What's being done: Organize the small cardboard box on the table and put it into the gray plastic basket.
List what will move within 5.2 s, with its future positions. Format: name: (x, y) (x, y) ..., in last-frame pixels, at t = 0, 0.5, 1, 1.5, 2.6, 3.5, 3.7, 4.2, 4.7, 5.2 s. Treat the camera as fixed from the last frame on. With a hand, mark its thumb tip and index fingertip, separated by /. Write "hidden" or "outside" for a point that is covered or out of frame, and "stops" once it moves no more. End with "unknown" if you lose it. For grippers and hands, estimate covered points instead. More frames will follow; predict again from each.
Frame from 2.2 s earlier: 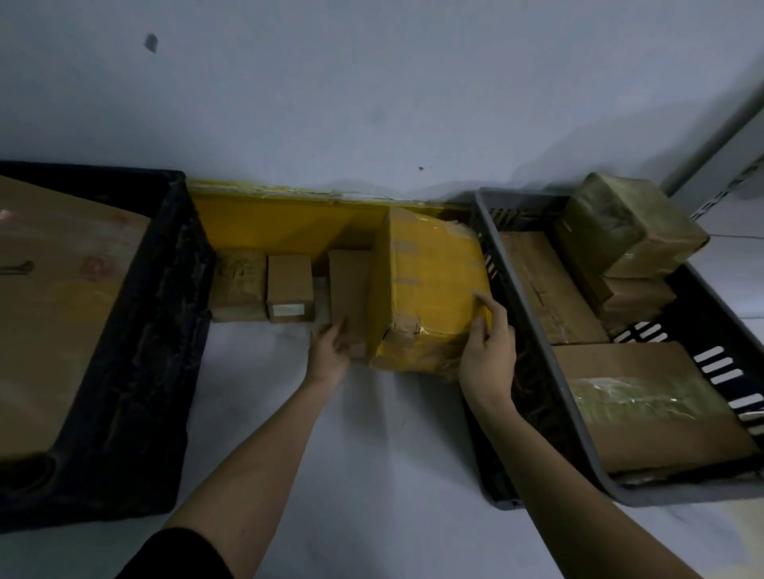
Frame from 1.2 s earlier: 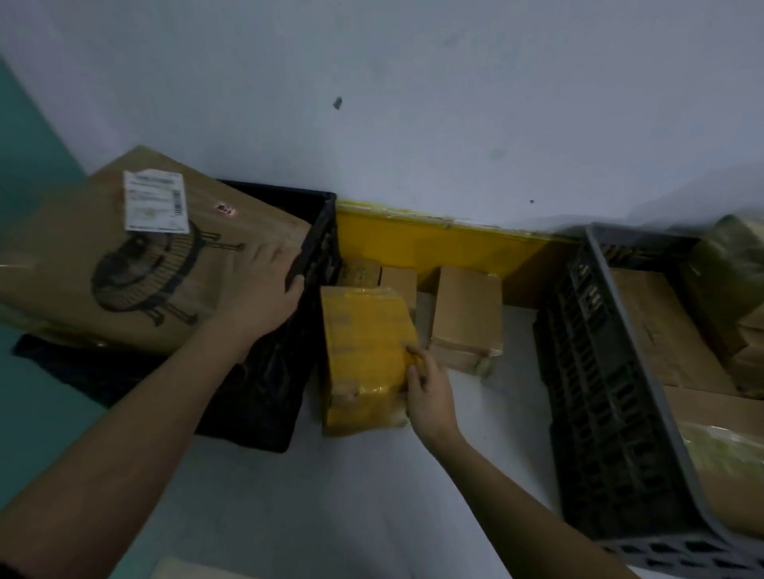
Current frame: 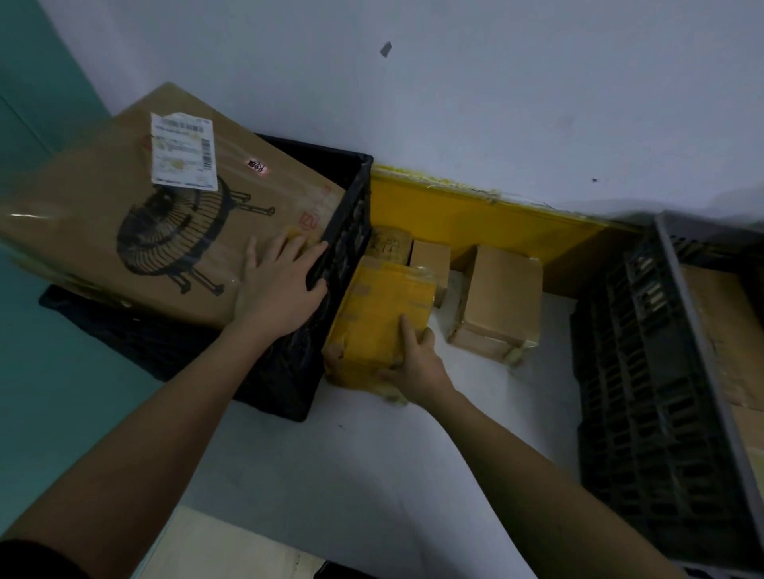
left hand: (324, 273)/(322, 235) (323, 275)/(322, 237) (455, 247)/(444, 217) (704, 246)/(669, 217) (688, 309)/(680, 258) outside outside outside outside outside/(744, 251)
right hand: (374, 370)/(407, 311) (370, 370)/(402, 310) (483, 271)/(490, 259) outside outside outside outside outside outside outside

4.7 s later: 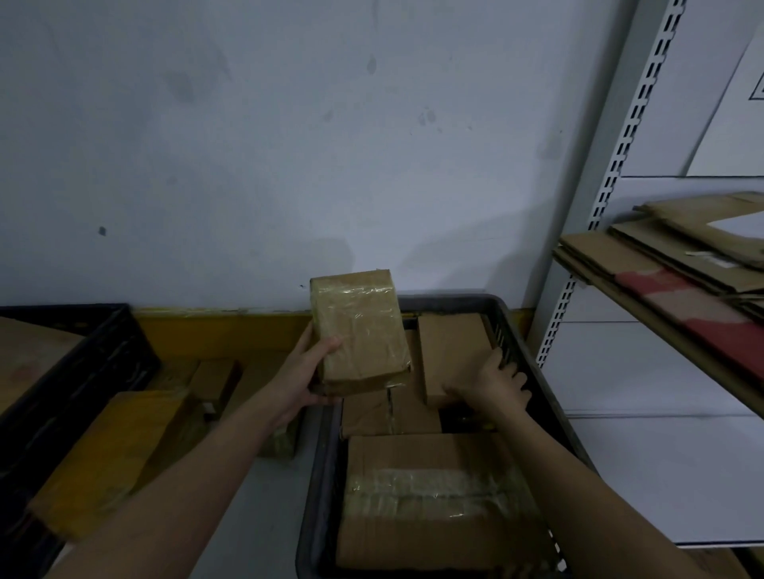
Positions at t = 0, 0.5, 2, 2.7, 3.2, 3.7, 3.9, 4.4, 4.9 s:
small box wrapped in greenish tape: (359, 331) (353, 334) (106, 419) (99, 411) (103, 409) (96, 416) stops
flat plain brown box: (456, 356) (441, 355) (251, 373) (268, 382) (260, 385) (262, 395) stops
large cardboard box with wide shiny tape: (432, 497) (432, 497) (432, 497) (432, 497) (432, 497) (432, 497) (432, 497) (442, 496) (458, 467)
left hand: (343, 337)/(331, 315) (338, 341)/(323, 321) (55, 419)/(52, 429) (95, 431)/(123, 412) (115, 428)/(126, 409) (249, 413)/(255, 381) (362, 444)/(371, 413) (398, 471)/(380, 433) (397, 431)/(381, 381)
right hand: (442, 385)/(504, 349) (448, 379)/(482, 363) (277, 380)/(284, 364) (243, 435)/(242, 411) (231, 424)/(239, 407) (316, 391)/(303, 381) (426, 412)/(421, 398) (488, 469)/(516, 442) (530, 443)/(546, 410)

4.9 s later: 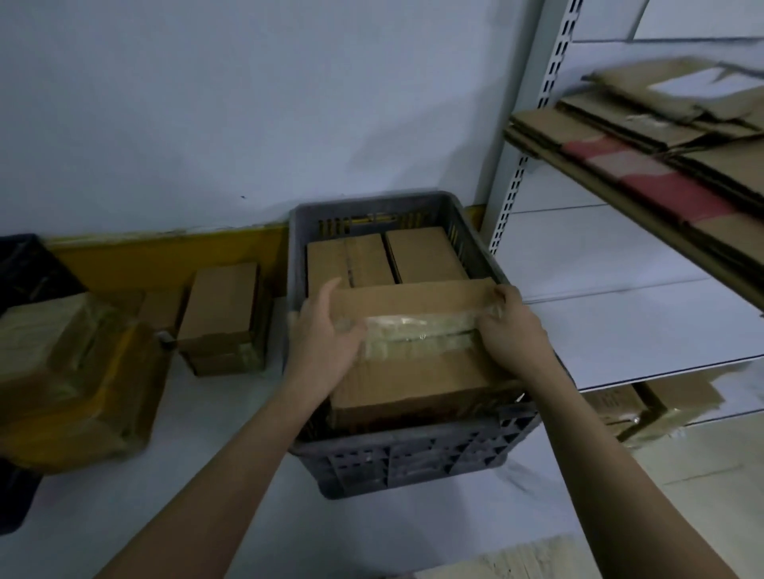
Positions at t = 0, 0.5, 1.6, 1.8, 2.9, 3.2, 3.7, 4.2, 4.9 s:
large cardboard box with wide shiny tape: (420, 340) (406, 165) (175, 174) (181, 206) (56, 238) outside outside outside outside
long cardboard box with taped seam and white labels: (350, 263) (350, 263) (355, 306) (356, 306) (345, 183) (180, 185) (164, 467) (187, 478) (176, 422)
left hand: (361, 316)/(340, 273) (330, 128)/(271, 56) (150, 233)/(110, 212) (159, 262)/(120, 239) (13, 327)/outside outside outside outside outside
right hand: (483, 312)/(497, 284) (503, 94)/(526, 78) (373, 308)/(390, 320) (373, 319)/(407, 321) (399, 259)/(427, 238) (236, 379)/(292, 331) (180, 559)/(216, 529) (205, 532)/(235, 494) (179, 473)/(207, 434)

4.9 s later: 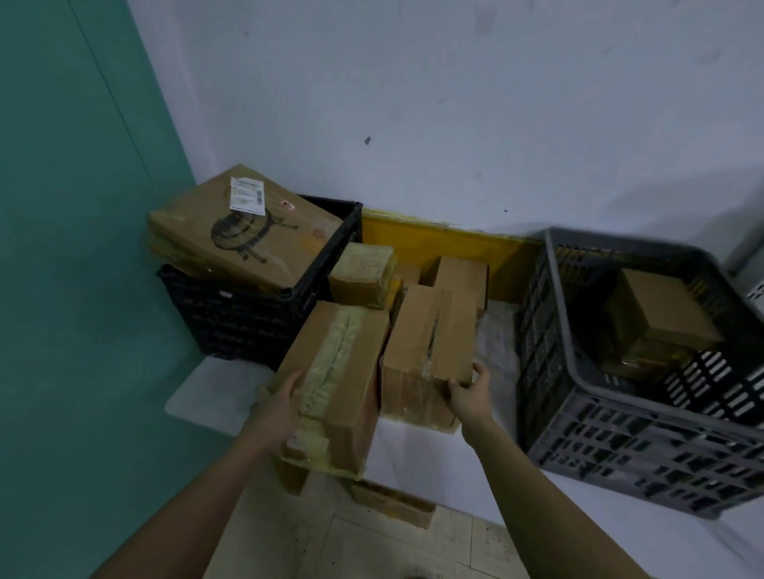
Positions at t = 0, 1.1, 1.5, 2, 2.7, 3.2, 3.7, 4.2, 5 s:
large cardboard box with wide shiny tape: (332, 380) (345, 343) stops
flat plain brown box: (666, 310) (666, 310) (666, 310) (662, 301) (611, 267) (619, 248) (494, 231) (469, 252) (468, 264)
small brown box with glossy tape: (651, 346) (651, 346) (651, 346) (651, 346) (657, 321) (648, 326) (609, 224) (544, 224) (463, 249)
left hand: (298, 383)/(300, 367) (530, 328)/(525, 304) (632, 308)/(624, 294) (662, 309)/(630, 300) (596, 273)/(586, 269) (601, 258)/(587, 255) (480, 248)/(462, 244) (445, 260)/(434, 255) (392, 266)/(392, 257)
right hand: (452, 380)/(469, 364) (586, 333)/(581, 323) (693, 324)/(691, 321) (687, 319)/(708, 315) (676, 319)/(697, 321) (663, 331)/(684, 338) (638, 240)/(641, 243) (573, 234)/(578, 237) (481, 254)/(490, 259)

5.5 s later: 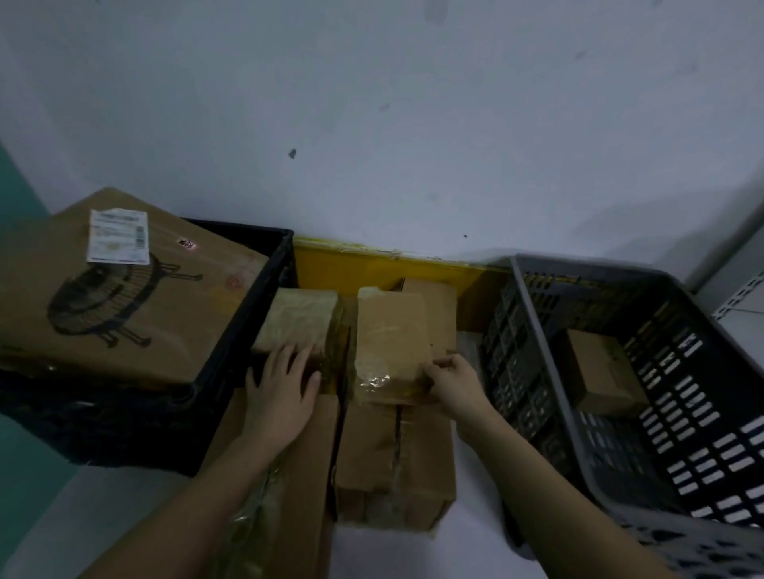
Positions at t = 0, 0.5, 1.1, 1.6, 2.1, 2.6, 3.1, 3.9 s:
small brown box with glossy tape: (392, 344) (391, 344) (379, 278) (342, 291) stops
small brown box with printed marking: (600, 372) (600, 372) (600, 372) (600, 372) (600, 372) (600, 372) (608, 361) (616, 348)
left hand: (314, 371)/(307, 344) (350, 332)/(344, 325) (333, 340)/(332, 320) (324, 345)/(326, 332) (334, 338)/(329, 320) (496, 275)/(486, 260) (604, 349)/(586, 340) (601, 340)/(584, 338)
right hand: (425, 363)/(427, 368) (416, 346)/(425, 352) (407, 281)/(413, 273) (353, 293)/(350, 276) (375, 290)/(374, 284) (528, 262)/(523, 261) (624, 356)/(629, 352) (640, 344)/(642, 348)

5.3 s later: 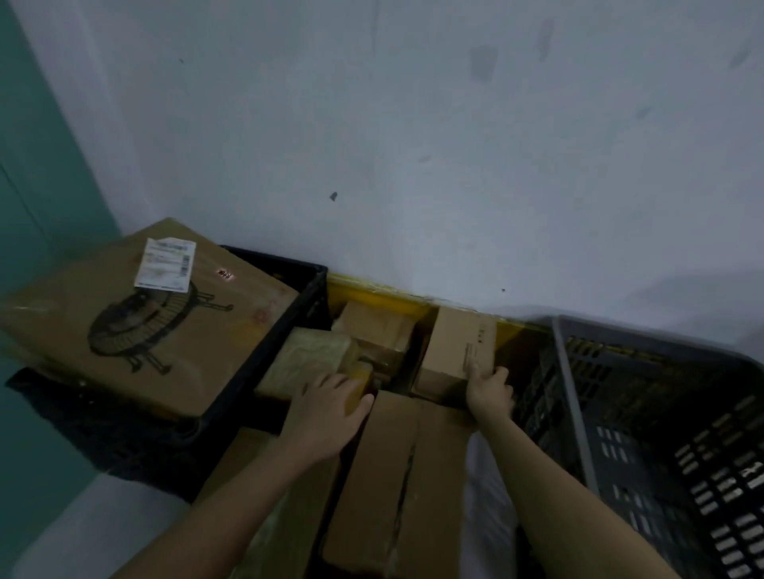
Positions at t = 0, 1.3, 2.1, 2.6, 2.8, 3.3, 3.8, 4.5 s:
long cardboard box with taped seam and white labels: (403, 484) (407, 513) (482, 455) (645, 289) (685, 380) (758, 318) outside (614, 425)
left hand: (370, 392)/(362, 375) (404, 455)/(372, 421) (471, 364)/(429, 347) (750, 295)/(636, 281) (744, 491)/(620, 319) outside/(679, 301) outside/(747, 348) (594, 443)/(559, 384)
right hand: (474, 363)/(495, 373) (445, 496)/(467, 480) (576, 475)/(590, 428) (759, 444)/outside outside outside outside (654, 446)/(658, 445)

